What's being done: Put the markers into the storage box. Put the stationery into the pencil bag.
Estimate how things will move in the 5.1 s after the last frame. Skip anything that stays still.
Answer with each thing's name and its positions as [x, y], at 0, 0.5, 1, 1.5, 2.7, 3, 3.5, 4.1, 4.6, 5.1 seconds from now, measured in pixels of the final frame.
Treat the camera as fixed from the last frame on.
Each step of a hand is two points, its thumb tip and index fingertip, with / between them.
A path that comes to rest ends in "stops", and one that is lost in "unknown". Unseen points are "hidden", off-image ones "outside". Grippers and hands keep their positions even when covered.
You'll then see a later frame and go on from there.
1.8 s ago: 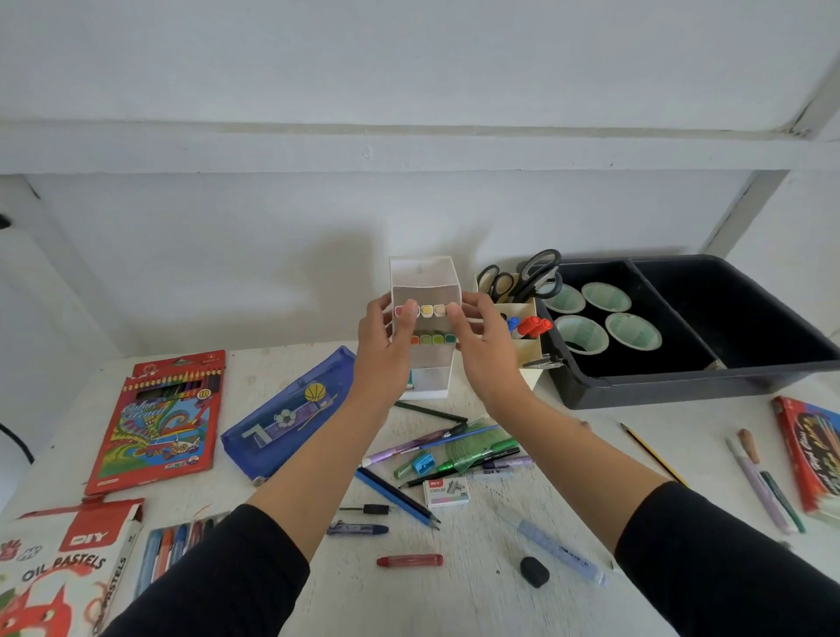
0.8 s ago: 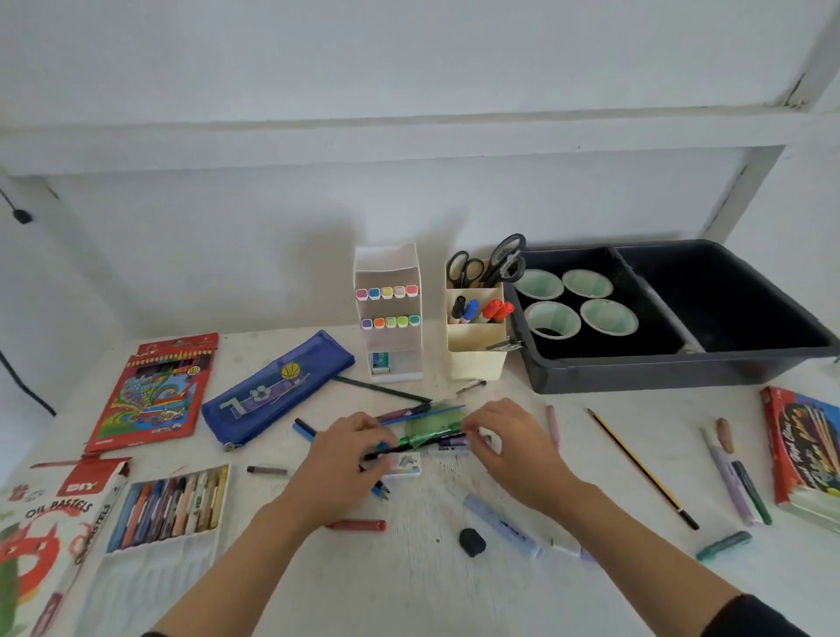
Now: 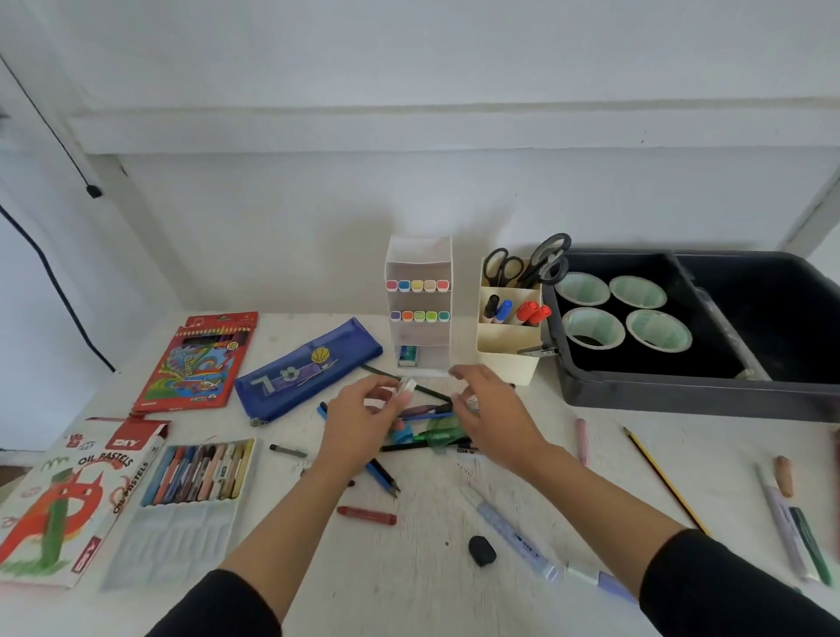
small white and red eraser box: [406, 389] [428, 361] [435, 360] hidden [425, 356] stops
dark green colored pencil: [417, 387] [417, 387] [417, 387] [417, 387] [365, 408] [329, 382] [299, 366] [274, 319] [281, 300] [267, 315]
red colored pencil box: [198, 361] [198, 361] [198, 361] [198, 361] [198, 361] [209, 361] [208, 356] [170, 340] [244, 420] [277, 440]
left hand: [409, 391]/[402, 384] [429, 371]/[423, 357] [428, 364]/[435, 358] [423, 371]/[436, 349] [243, 376]/[247, 370] [206, 355]/[195, 347] [211, 353]/[162, 328] [150, 311]/[153, 302] [216, 382]/[238, 374] [260, 393]/[278, 392]
right hand: [455, 392]/[447, 370] [441, 324]/[447, 309] [446, 334]/[449, 322] [450, 338]/[452, 329] [389, 403]/[390, 401] [349, 385]/[353, 385] [310, 364]/[303, 364] [301, 317]/[294, 318] [313, 298]/[314, 295] [269, 337]/[288, 337]

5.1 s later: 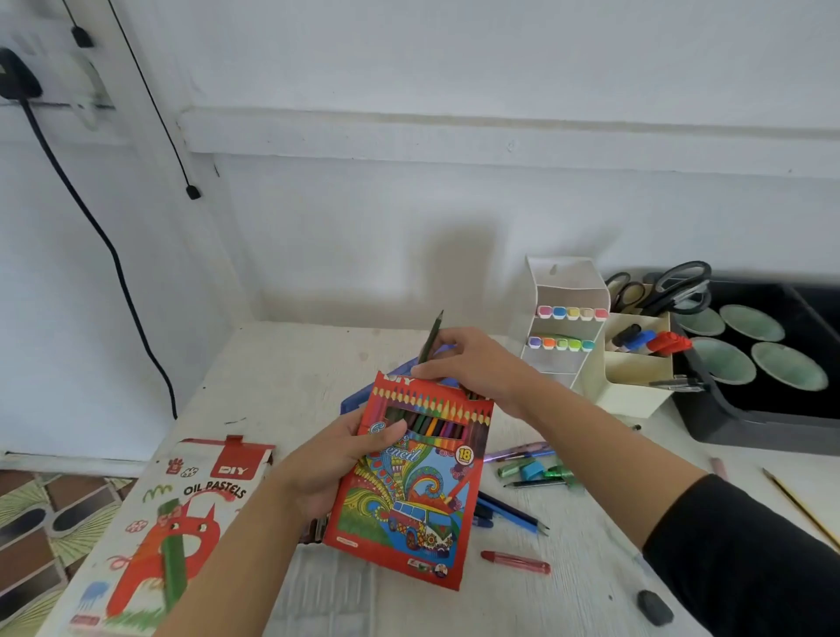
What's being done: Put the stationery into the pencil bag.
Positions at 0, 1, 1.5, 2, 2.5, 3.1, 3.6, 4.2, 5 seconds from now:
red colored pencil box: [412, 475] [391, 440] [370, 401] [344, 434] [346, 448] [348, 465] [357, 475] [356, 457] [301, 398]
blue colored pencil: [505, 516] [505, 516] [505, 516] [477, 503] [473, 499] [408, 381] [398, 343] [389, 343] hidden
left hand: [408, 426]/[412, 421] [381, 396]/[385, 392] [352, 384]/[361, 379] [353, 397]/[344, 387] [357, 411]/[347, 400] [369, 417]/[363, 381] [370, 411]/[373, 404] [366, 391]/[366, 390] [298, 345]/[289, 326]
right hand: [413, 363]/[425, 362] [381, 335]/[379, 363] [399, 354]/[402, 324] [440, 478]/[452, 477] [440, 481]/[459, 478] [419, 378]/[408, 380] [383, 370]/[386, 333] [377, 356]/[394, 327] [382, 381]/[390, 358]

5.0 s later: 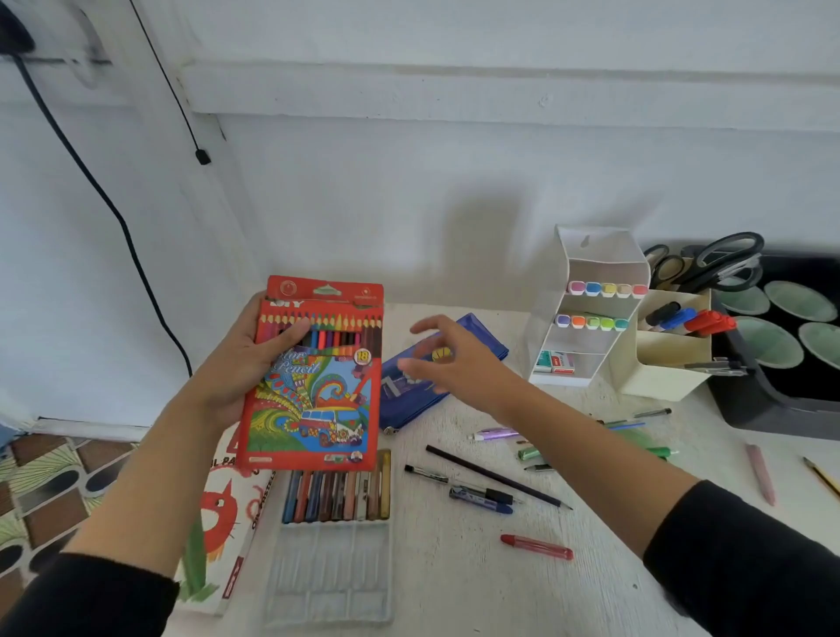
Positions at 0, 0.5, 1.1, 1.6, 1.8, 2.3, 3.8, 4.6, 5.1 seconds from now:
red colored pencil box: [315, 376] [312, 342] [327, 353] [318, 354] stops
red oil pastel: [537, 546] [537, 546] [537, 546] [536, 548] [525, 554] [518, 497] [290, 579] [307, 556] [308, 549]
dark blue oil pastel: [480, 500] [480, 500] [480, 500] [497, 506] [499, 510] [478, 499] [275, 576] [295, 551] [294, 549]
left hand: [311, 321]/[302, 300] [316, 303]/[301, 294] [334, 354]/[324, 329] [495, 525]/[502, 505] [496, 531]/[498, 512] [481, 505]/[477, 498] [277, 584]/[288, 535] [296, 555]/[311, 541] [317, 543]/[333, 520]
right hand: [399, 359]/[408, 335] [400, 397]/[392, 366] [450, 413]/[443, 410] [529, 568]/[521, 536] [533, 559]/[524, 549] [528, 507]/[517, 492] [271, 574]/[281, 522] [291, 549]/[298, 536] [336, 529]/[334, 518]

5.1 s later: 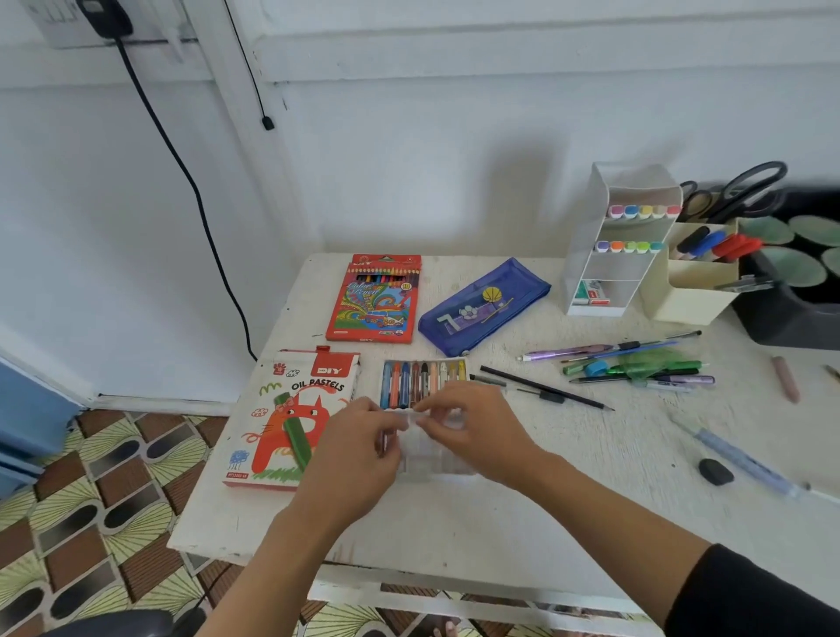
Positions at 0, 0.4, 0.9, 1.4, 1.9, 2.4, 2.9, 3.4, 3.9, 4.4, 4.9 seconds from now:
blue mesh pencil bag: [483, 306] [483, 306] [483, 306] [483, 306] [483, 306] [495, 299] [495, 296] [496, 302] [508, 309] [510, 323] [515, 307]
black eraser: [715, 472] [715, 472] [708, 473] [707, 440] [662, 369] [568, 342] [488, 310] stops
purple mechanical pencil: [567, 352] [567, 352] [567, 352] [567, 352] [567, 352] [567, 352] [567, 352] [567, 352] [543, 351] [510, 310] [531, 304]
left hand: [401, 431]/[412, 415] [518, 393]/[532, 380] [604, 390]/[610, 375] [647, 379]/[636, 370] [555, 329]/[551, 323] [499, 313]/[488, 302] [478, 305]/[492, 282] [454, 287]/[494, 278] [477, 313]/[501, 284] [483, 318]/[515, 283] [486, 297]/[513, 271]
right hand: [418, 417]/[414, 411] [580, 407]/[572, 398] [708, 475]/[709, 462] [730, 443]/[728, 429] [698, 364]/[688, 361] [589, 334]/[585, 329] [506, 295]/[496, 283] [543, 328]/[539, 331] [546, 345]/[534, 340] [524, 310]/[501, 292] [596, 300]/[588, 301]

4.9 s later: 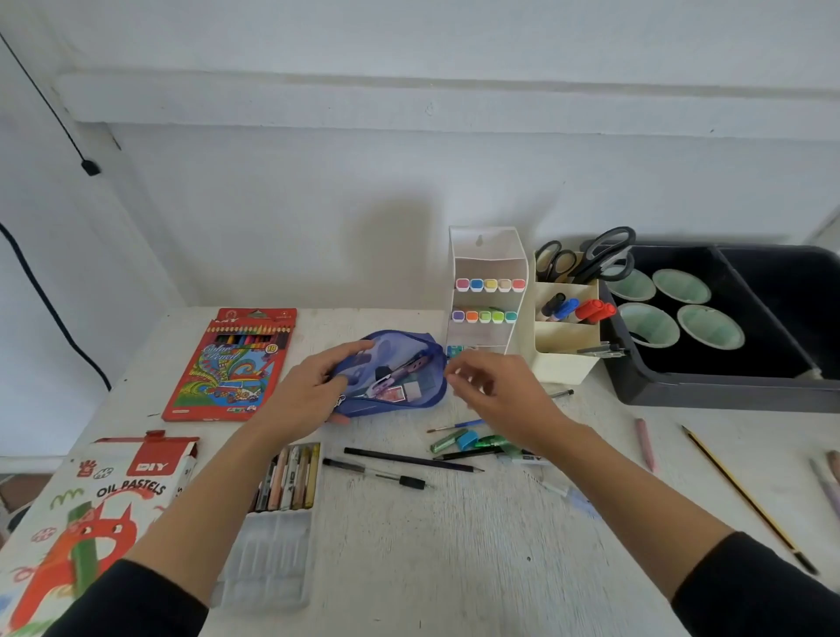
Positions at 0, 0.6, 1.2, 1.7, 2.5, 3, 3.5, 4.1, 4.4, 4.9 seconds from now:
thin blue paintbrush: [466, 424] [468, 428] [570, 355] [658, 258] [598, 274] hidden hidden hidden hidden hidden
translucent green stationery piece with blue end: [472, 439] [472, 439] [472, 439] [472, 439] [472, 439] [472, 439] [492, 438] [416, 399] [386, 387] [366, 381]
left hand: [340, 372]/[371, 341] [359, 400]/[370, 362] [474, 423]/[484, 412] [550, 392]/[555, 355] [556, 351]/[559, 355] [506, 391]/[515, 393] [466, 445]/[469, 421] [378, 418]/[380, 402] [358, 409]/[358, 402] [323, 371]/[346, 340]
right hand: [451, 376]/[443, 377] [470, 421]/[461, 414] [570, 342]/[565, 339] [678, 253]/[678, 252] [592, 278]/[597, 272] [575, 390]/[571, 389] [523, 436]/[503, 416] [454, 392]/[448, 382] [422, 405]/[404, 384] [399, 379]/[392, 369]

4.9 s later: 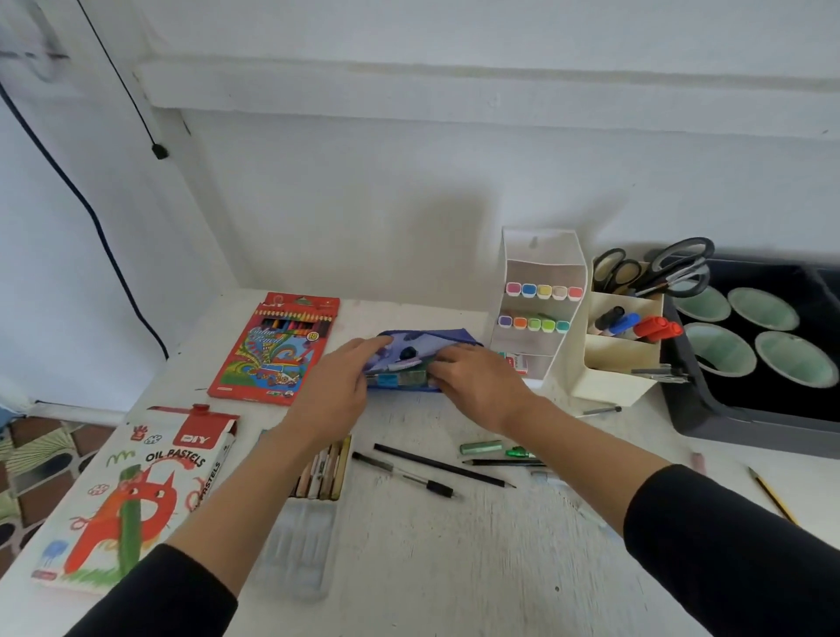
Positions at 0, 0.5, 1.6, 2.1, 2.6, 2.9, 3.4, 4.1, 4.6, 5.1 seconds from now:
blue mesh pencil bag: [413, 360] [411, 374] [451, 400] [441, 392] [442, 390] [439, 404] [425, 398] [428, 406] [452, 399] [477, 398]
green pen: [521, 453] [521, 453] [521, 453] [521, 453] [521, 453] [540, 459] [462, 415] [420, 415] [466, 409] [514, 403]
left hand: [360, 365]/[385, 336] [386, 369]/[399, 345] [424, 401]/[434, 371] [408, 394]/[423, 381] [411, 396]/[422, 382] [413, 386]/[422, 374] [391, 408]/[396, 376] [373, 405]/[418, 369] [407, 412]/[419, 383] [408, 402]/[402, 350]
right hand: [435, 380]/[429, 369] [448, 405]/[438, 380] [562, 352]/[588, 327] [560, 337]/[554, 337] [551, 347]/[561, 352] [536, 455]/[532, 452] [473, 421]/[453, 406] [424, 403]/[437, 394] [487, 402]/[473, 384] [396, 383]/[393, 368]

